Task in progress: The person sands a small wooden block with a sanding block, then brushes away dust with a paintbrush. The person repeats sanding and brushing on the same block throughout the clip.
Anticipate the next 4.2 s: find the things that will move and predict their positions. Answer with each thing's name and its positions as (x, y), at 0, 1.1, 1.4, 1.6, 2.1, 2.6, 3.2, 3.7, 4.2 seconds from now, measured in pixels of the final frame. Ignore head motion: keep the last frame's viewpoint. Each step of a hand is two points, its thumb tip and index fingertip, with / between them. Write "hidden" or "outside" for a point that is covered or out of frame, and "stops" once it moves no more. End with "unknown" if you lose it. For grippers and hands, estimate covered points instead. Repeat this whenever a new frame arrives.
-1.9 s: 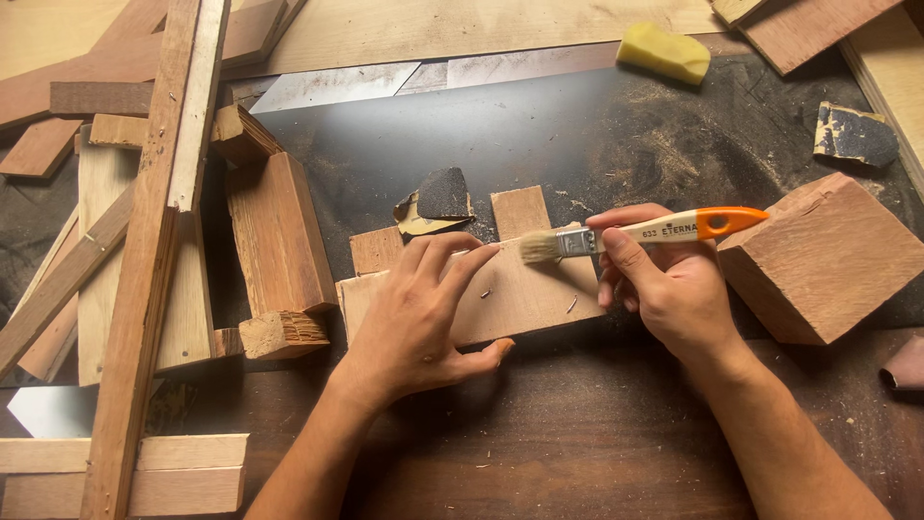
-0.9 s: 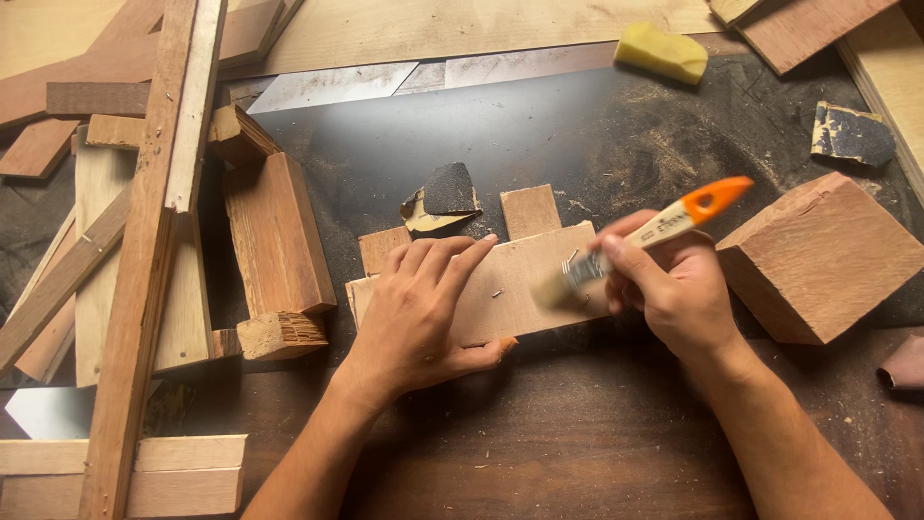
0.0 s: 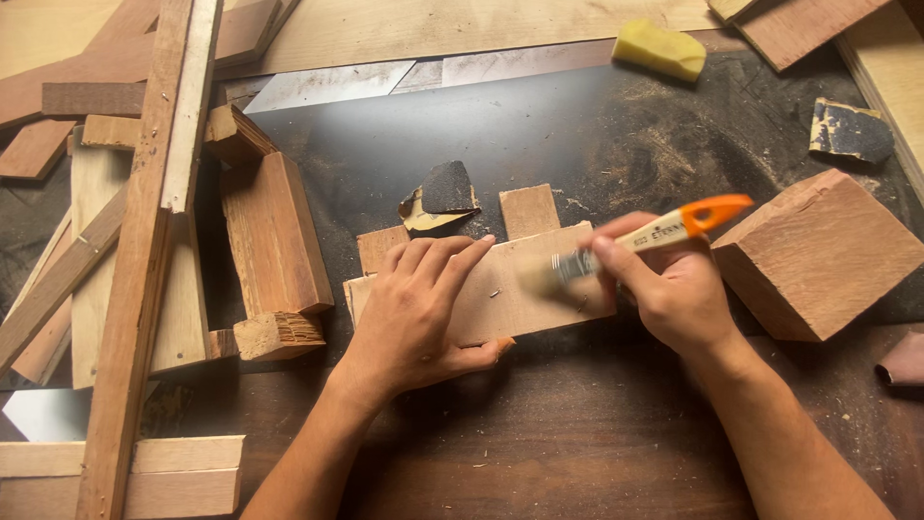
nailed wooden block with two legs: (476, 289) (487, 286) (490, 287) (496, 288) stops
right hand: (604, 250)/(588, 255) (612, 247)/(593, 248) (617, 245)/(599, 231) (600, 258)/(586, 264) (598, 256)/(585, 269) (604, 252)/(588, 261) (609, 242)/(591, 247) stops

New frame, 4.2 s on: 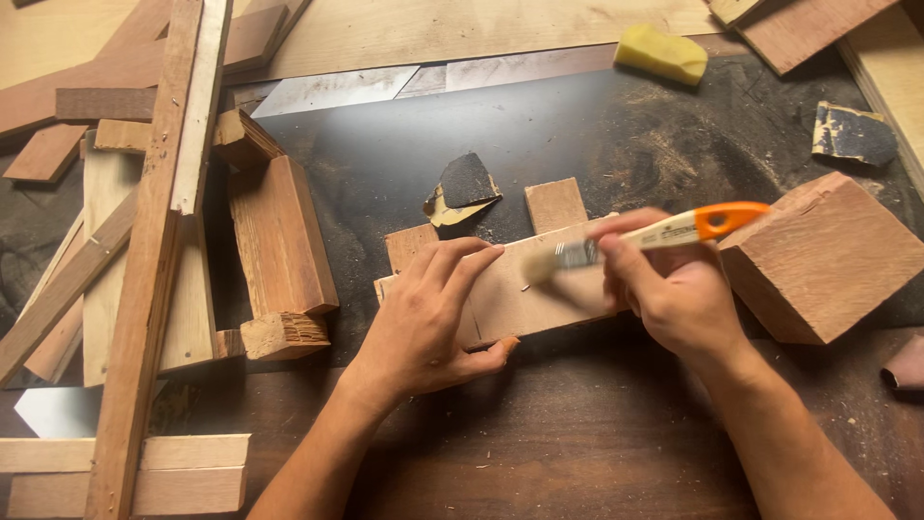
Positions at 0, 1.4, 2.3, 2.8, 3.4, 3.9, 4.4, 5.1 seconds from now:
paintbrush with orange-tipped handle: (650, 237) (619, 272) (619, 274) (621, 278) (622, 262) (635, 266) (622, 276) (629, 253)
nailed wooden block with two legs: (504, 285) (505, 289) (505, 308) (509, 296) (508, 283) (513, 284) (511, 284) (502, 282)
left hand: (507, 343)/(493, 247) (507, 347)/(494, 251) (505, 358)/(490, 265) (506, 357)/(494, 263) (507, 344)/(483, 224) (512, 345)/(492, 231) stops
right hand: (608, 247)/(593, 246) (577, 293)/(564, 291) (578, 284)/(570, 283) (577, 292)/(566, 294) (584, 280)/(573, 273) (590, 279)/(580, 276) (578, 287)/(566, 277) (590, 267)/(577, 256)

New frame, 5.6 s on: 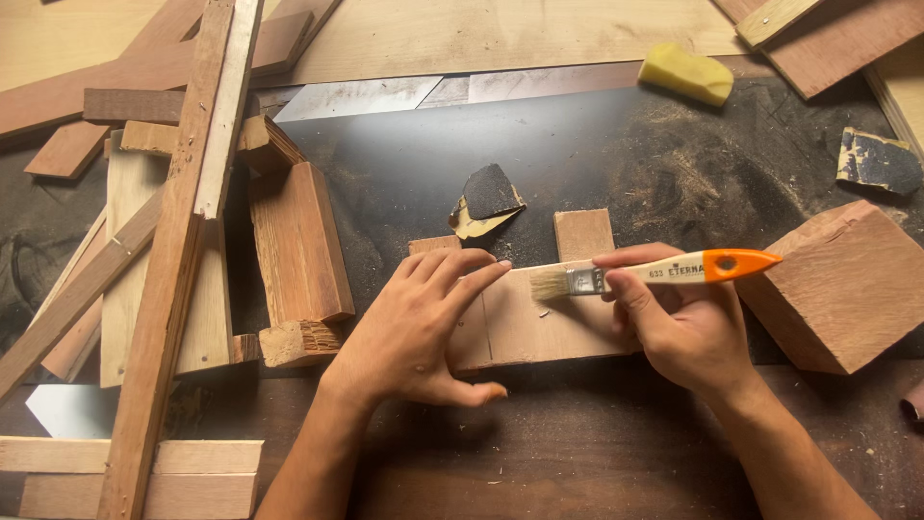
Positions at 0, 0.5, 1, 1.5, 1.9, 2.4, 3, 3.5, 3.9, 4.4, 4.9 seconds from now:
paintbrush with orange-tipped handle: (657, 273) (645, 289) (639, 304) (650, 285) (644, 284) (625, 304) (637, 283) (614, 298) (615, 281) (559, 245) (552, 241)
nailed wooden block with two legs: (527, 308) (531, 303) (533, 299) (534, 302) (539, 305) (540, 305) (543, 299) (541, 296) (531, 300) (525, 296) (530, 282)
left hand: (500, 392)/(501, 261) (511, 372)/(517, 264) (519, 372)/(516, 256) (521, 374)/(517, 255) (526, 382)/(519, 258) (529, 388)/(517, 259) (541, 410)/(514, 261) (508, 366)/(500, 259) (425, 303)/(464, 241) (423, 316)/(471, 253) (425, 315)/(472, 247)
right hand: (626, 292)/(614, 281) (604, 305)/(590, 293) (589, 323)/(573, 324) (609, 300)/(596, 294) (602, 301)/(589, 296) (582, 326)/(566, 322) (591, 297)/(574, 286) (575, 318)/(557, 305) (571, 297)/(557, 292) (515, 268)/(518, 272) (517, 260)/(510, 257)

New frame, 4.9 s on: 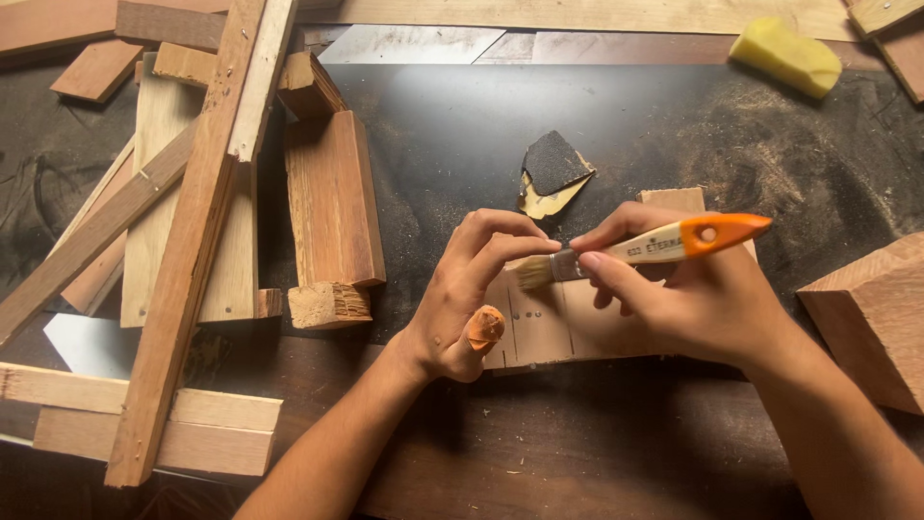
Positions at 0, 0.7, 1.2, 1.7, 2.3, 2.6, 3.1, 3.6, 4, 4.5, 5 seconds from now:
paintbrush with orange-tipped handle: (640, 250) (611, 314) (615, 298) (617, 270) (590, 324) (590, 317) (588, 324) (583, 321) (589, 279) (600, 360) (623, 287)
nailed wooden block with two legs: (618, 298) (611, 300) (612, 300) (610, 300) (612, 309) (614, 311) (607, 312) (609, 313) (609, 312) (601, 327) (604, 329)
left hand: (498, 321)/(547, 246) (482, 304)/(538, 236) (480, 304)/(537, 236) (481, 304)/(534, 233) (462, 291)/(528, 227) (461, 286)/(527, 222) stops
right hand: (595, 267)/(585, 261) (562, 352)/(555, 345) (564, 333)/(554, 337) (567, 293)/(558, 289) (547, 362)/(526, 356) (545, 349)/(530, 344) (534, 364)/(523, 367) (529, 354)/(513, 352) (542, 307)/(529, 293) (554, 403)/(547, 398) (572, 296)/(561, 291)

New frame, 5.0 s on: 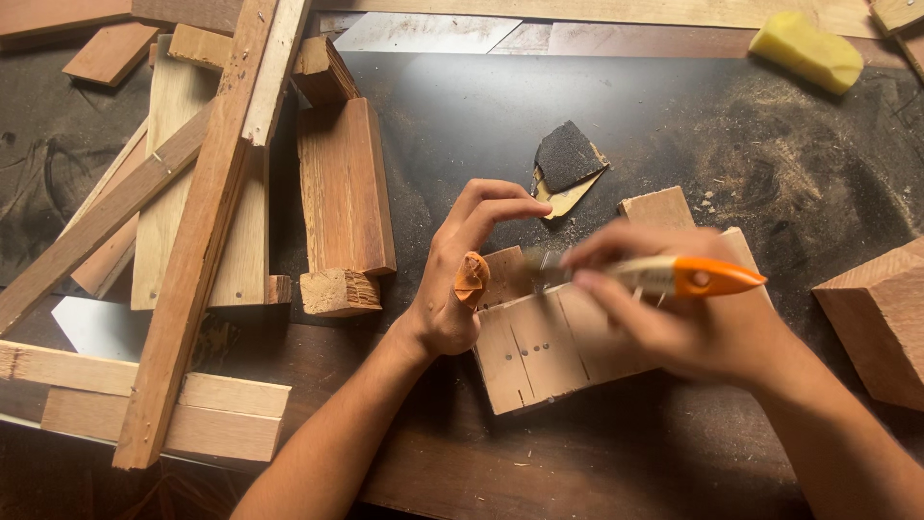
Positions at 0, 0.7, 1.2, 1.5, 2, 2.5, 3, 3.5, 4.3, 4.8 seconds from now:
paintbrush with orange-tipped handle: (640, 274) (615, 264) (612, 257) (623, 252) (625, 295) (682, 214) (619, 290) (607, 331) (622, 295) (609, 360)
right hand: (587, 283)/(576, 279) (566, 265)/(570, 241) (570, 265)/(577, 251) (580, 265)/(586, 248) (577, 333)/(585, 333) (627, 222)/(638, 225) (584, 334)/(596, 321) (593, 367)/(621, 356) (607, 317)/(620, 324) (619, 394)/(615, 385)

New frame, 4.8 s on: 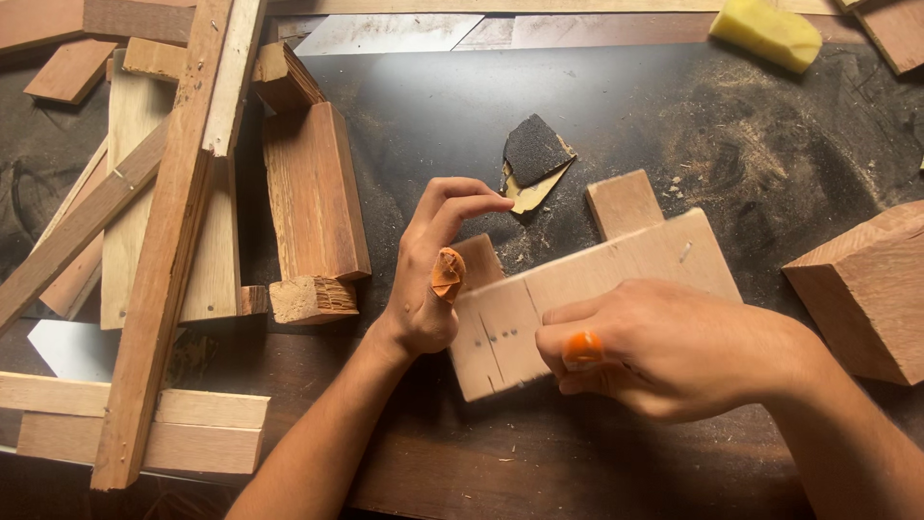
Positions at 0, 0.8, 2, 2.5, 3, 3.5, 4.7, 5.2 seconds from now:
paintbrush with orange-tipped handle: (582, 354) (669, 245) (674, 231) (693, 271) (686, 250) (664, 257) (638, 249) (665, 275)
nailed wooden block with two legs: (591, 299) (576, 261) (597, 309) (600, 314) (596, 315) (581, 317) (554, 329) (566, 325)
left hand: (449, 261)/(501, 208) (538, 287)/(520, 221) (549, 316)/(546, 254) (550, 314)/(546, 256) (562, 337)/(566, 277) (551, 335)/(552, 278) (558, 313)/(530, 296) (557, 330)/(532, 308)
right hand: (593, 387)/(588, 378) (602, 294)/(618, 295) (652, 257)/(652, 260) (629, 303)/(646, 317) (635, 278)/(655, 282) (645, 271)/(658, 287) (603, 274)/(627, 280) (647, 274)/(670, 300)

